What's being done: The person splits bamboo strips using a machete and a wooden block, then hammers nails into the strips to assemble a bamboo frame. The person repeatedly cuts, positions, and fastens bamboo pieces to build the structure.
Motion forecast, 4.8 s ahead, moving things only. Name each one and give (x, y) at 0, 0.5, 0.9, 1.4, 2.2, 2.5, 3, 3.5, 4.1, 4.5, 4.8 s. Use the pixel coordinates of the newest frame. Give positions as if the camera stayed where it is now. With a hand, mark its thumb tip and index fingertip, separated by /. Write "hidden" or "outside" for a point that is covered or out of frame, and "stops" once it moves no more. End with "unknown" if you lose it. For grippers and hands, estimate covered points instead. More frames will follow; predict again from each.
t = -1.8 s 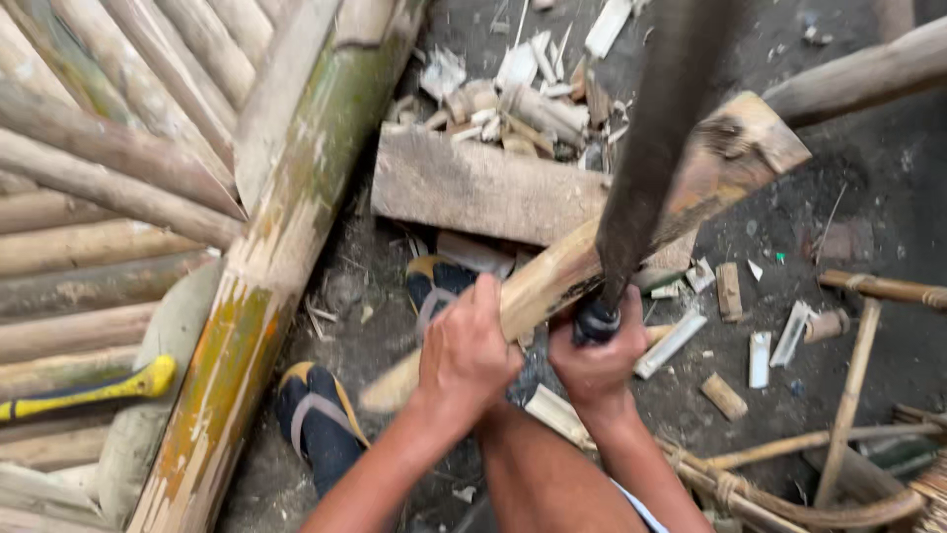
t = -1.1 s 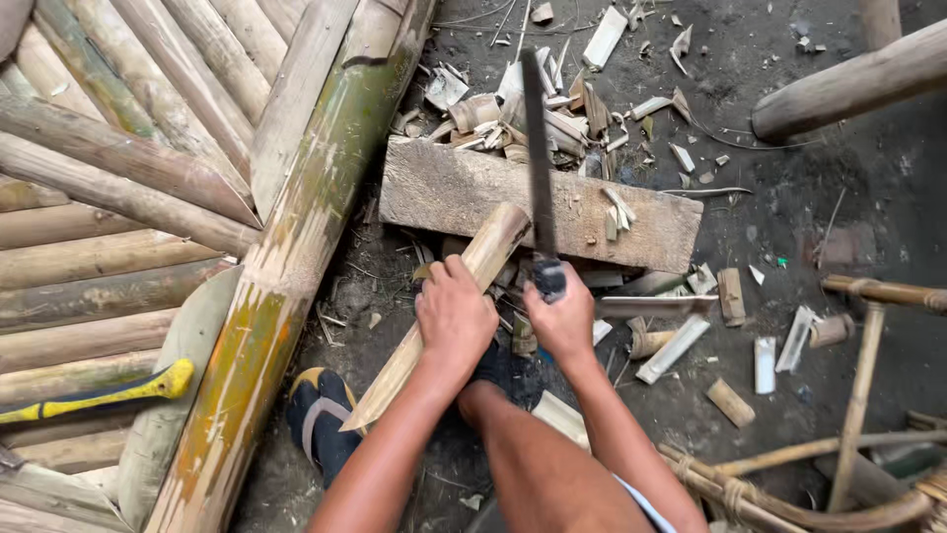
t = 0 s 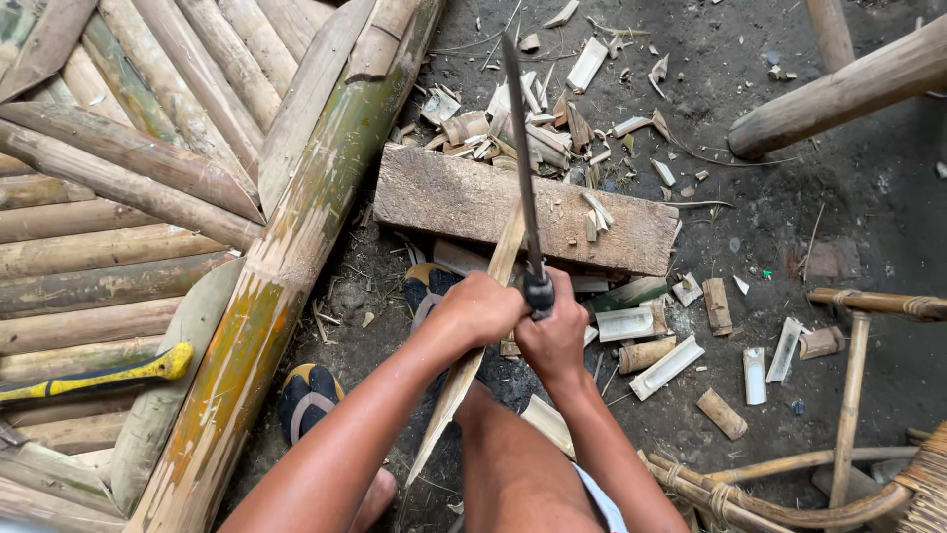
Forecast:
machete with blue-tipped handle: (525, 185) (539, 196) (538, 198) (582, 189) (524, 203) (520, 202) (515, 209) (520, 206) (509, 213) (507, 209) (522, 217)
long bamboo strip with tapered ends: (471, 343) (472, 342) (469, 343) (466, 344) (475, 332) (475, 331) (469, 326) (399, 310) (358, 262) (355, 262) (297, 249)
left hand: (517, 299)/(488, 306) (510, 311)/(475, 300) (509, 308)/(465, 293) (504, 322)/(465, 302) (494, 323)/(467, 304) (487, 328)/(467, 310) (484, 332)/(460, 310) (435, 313)/(416, 294) (394, 260)/(390, 260) (392, 260)/(386, 255) (363, 252)/(340, 229)
right hand: (519, 293)/(539, 270) (526, 307)/(540, 296) (524, 301)/(536, 297) (536, 301)/(554, 288) (518, 291)/(530, 280) (513, 289)/(526, 277) (517, 288)/(530, 280) (517, 280)/(532, 268) (514, 268)/(524, 279) (512, 264)/(524, 273) (516, 254)/(536, 250)

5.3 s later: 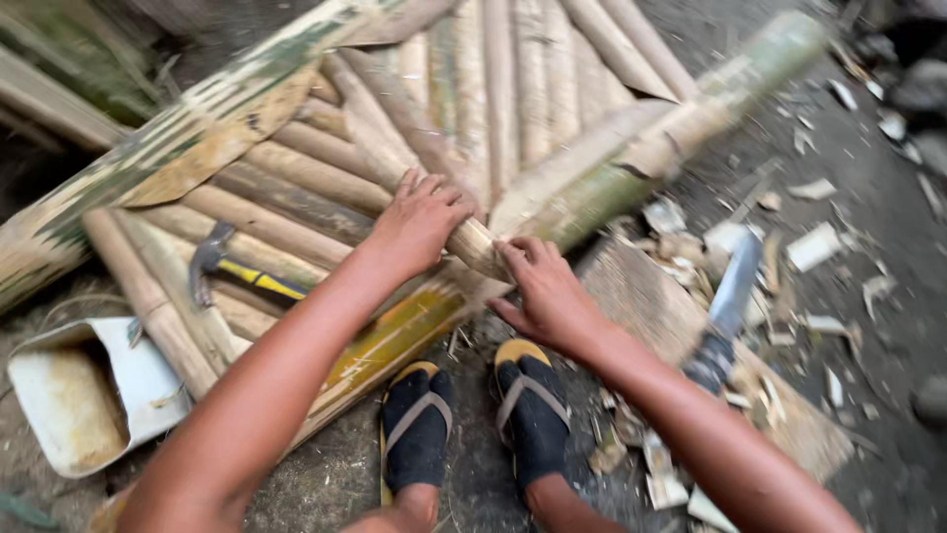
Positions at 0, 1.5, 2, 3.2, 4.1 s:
long bamboo strip with tapered ends: (417, 181) (386, 186) (387, 186) (379, 175) (379, 175)
left hand: (440, 227)/(468, 211) (387, 162)/(344, 126) (393, 167)/(352, 133) outside (293, 527)/(273, 506)
right hand: (493, 296)/(500, 236) (436, 257)/(431, 230) (441, 253)/(433, 230) outside (323, 424)/(318, 405)

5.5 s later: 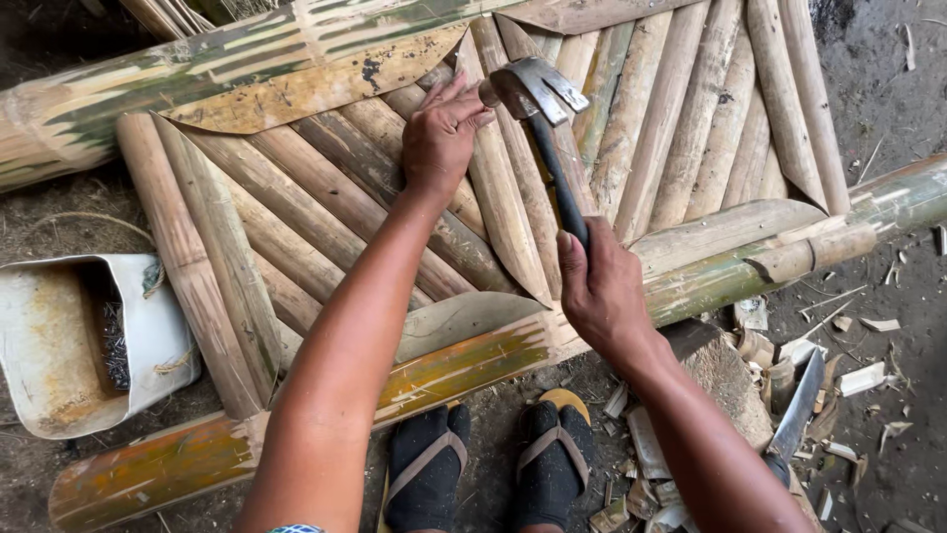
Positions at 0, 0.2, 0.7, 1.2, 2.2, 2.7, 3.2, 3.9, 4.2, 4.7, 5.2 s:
long bamboo strip with tapered ends: (499, 185) (494, 182) (497, 181) (498, 176) stops
claw hammer with yellow and black handle: (555, 178) (534, 165) (559, 178) (591, 183) (544, 209) (558, 196) (588, 209) (564, 170) (578, 162) (561, 131) (540, 150)
left hand: (491, 114)/(488, 105) (487, 111)/(493, 106) (485, 105)/(484, 96) (505, 166)/(463, 57) (497, 133)/(463, 54) (498, 199)/(456, 63) (500, 196)/(456, 64) (506, 187)/(462, 60) (501, 198)/(461, 63) (503, 192)/(460, 61) (500, 190)/(456, 57)
right hand: (563, 232)/(571, 233) (548, 217)/(555, 229) (566, 235)/(575, 245) (586, 245)/(587, 253) (524, 280)/(550, 272) (560, 248)/(566, 264) (572, 231)/(575, 224) (548, 198)/(559, 201) (563, 206)/(563, 209) (571, 182)/(577, 201) (551, 193)/(565, 212)

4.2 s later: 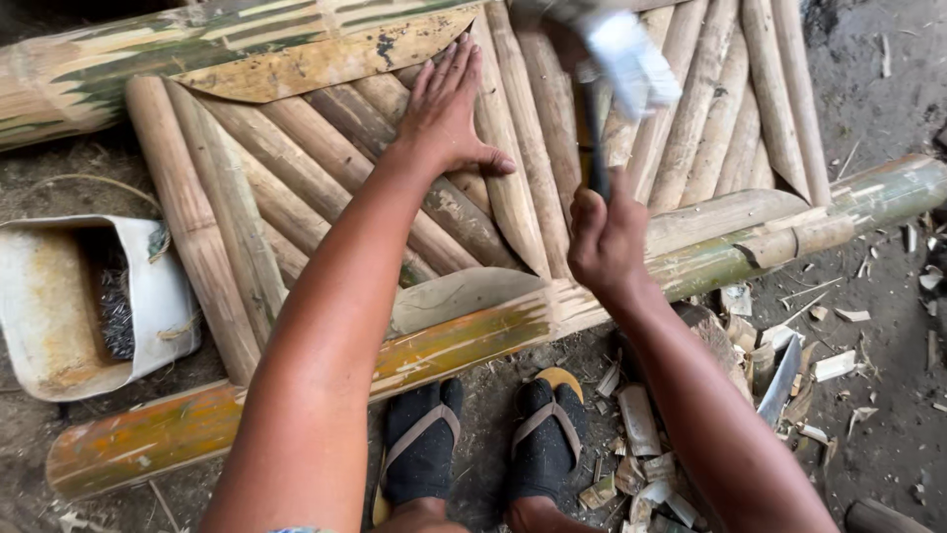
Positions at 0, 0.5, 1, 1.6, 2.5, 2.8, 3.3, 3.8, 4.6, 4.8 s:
claw hammer with yellow and black handle: (592, 133) (573, 106) (551, 126) (348, 388) (285, 506) (425, 376) (591, 295) (616, 309) (614, 317) (590, 336)
left hand: (508, 177)/(473, 43) (510, 171)/(473, 41) (507, 168)/(469, 37) (192, 487)/(182, 478) (248, 512)/(239, 511) (337, 438)/(336, 412) (529, 214)/(530, 202) (540, 216)/(541, 206) (529, 249)/(540, 190) (524, 251)/(537, 159)
right hand: (574, 177)/(573, 183) (580, 158)/(583, 178) (559, 169)/(570, 190) (385, 417)/(415, 416) (308, 526)/(338, 497) (454, 413)/(475, 410) (602, 334)/(605, 346) (615, 357)/(615, 349) (617, 352)/(626, 355) (604, 367)/(624, 364)

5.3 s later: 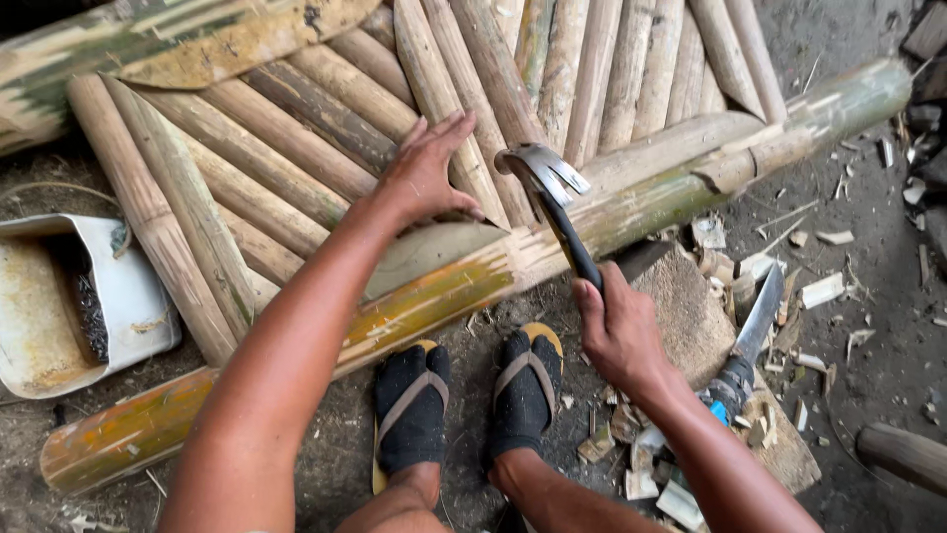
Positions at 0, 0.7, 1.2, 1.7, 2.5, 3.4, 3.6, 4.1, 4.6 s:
claw hammer with yellow and black handle: (568, 240) (539, 235) (579, 234) (621, 303) (547, 204) (626, 248) (766, 274) outside outside
short split bamboo piece: (753, 160) (753, 160) (753, 160) (753, 160) (753, 160) (753, 160) (753, 160) (754, 154) (695, 134)
left hand: (476, 213)/(472, 109) (478, 209)/(464, 113) (480, 211)/(468, 118) (481, 207)/(470, 112) (481, 208)/(467, 111) (485, 216)/(484, 199) (516, 219)/(507, 204) (794, 178)/(817, 112) (791, 57)/(790, 52)
right hand: (582, 284)/(591, 290) (546, 265)/(553, 262) (574, 289)/(571, 284) (563, 294)/(558, 275) (557, 253)/(557, 271) (623, 317)/(636, 280) (783, 336)/(797, 278) outside outside

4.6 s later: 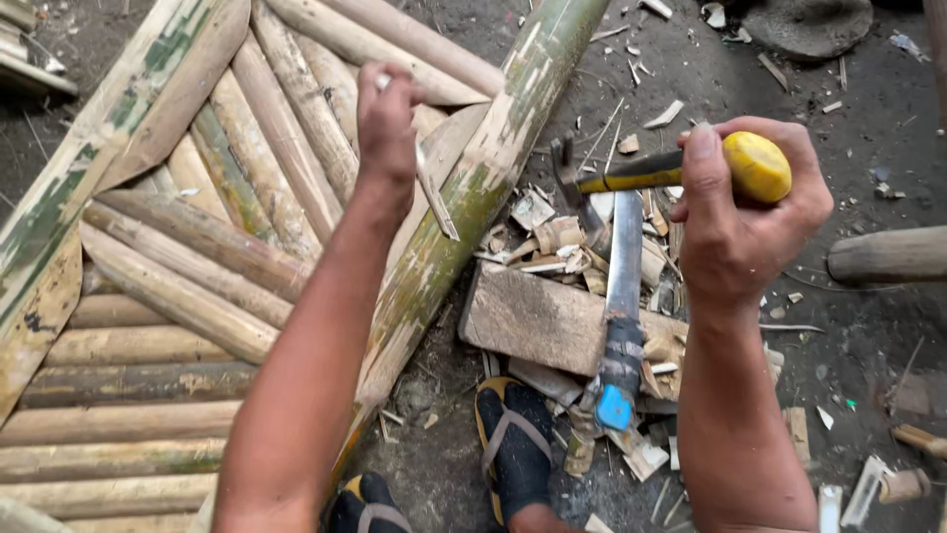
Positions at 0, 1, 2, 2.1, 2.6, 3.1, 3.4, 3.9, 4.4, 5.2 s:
claw hammer with yellow and black handle: (651, 170) (554, 380) (567, 395) (600, 395) (586, 396) (501, 427) (479, 418) stops
short split bamboo piece: (422, 170) (462, 310) (462, 292) (464, 279) (558, 227) stops
left hand: (410, 78)/(411, 70) (422, 320)/(416, 323) (412, 293)/(395, 299) (413, 293)/(412, 306) (442, 353)/(442, 339) outside outside outside outside outside
right hand: (707, 133)/(710, 142) (550, 464)/(555, 444) (575, 470)/(561, 479) (606, 487)/(584, 491) (591, 488)/(602, 465) (478, 487)/(480, 459) outside outside outside outside

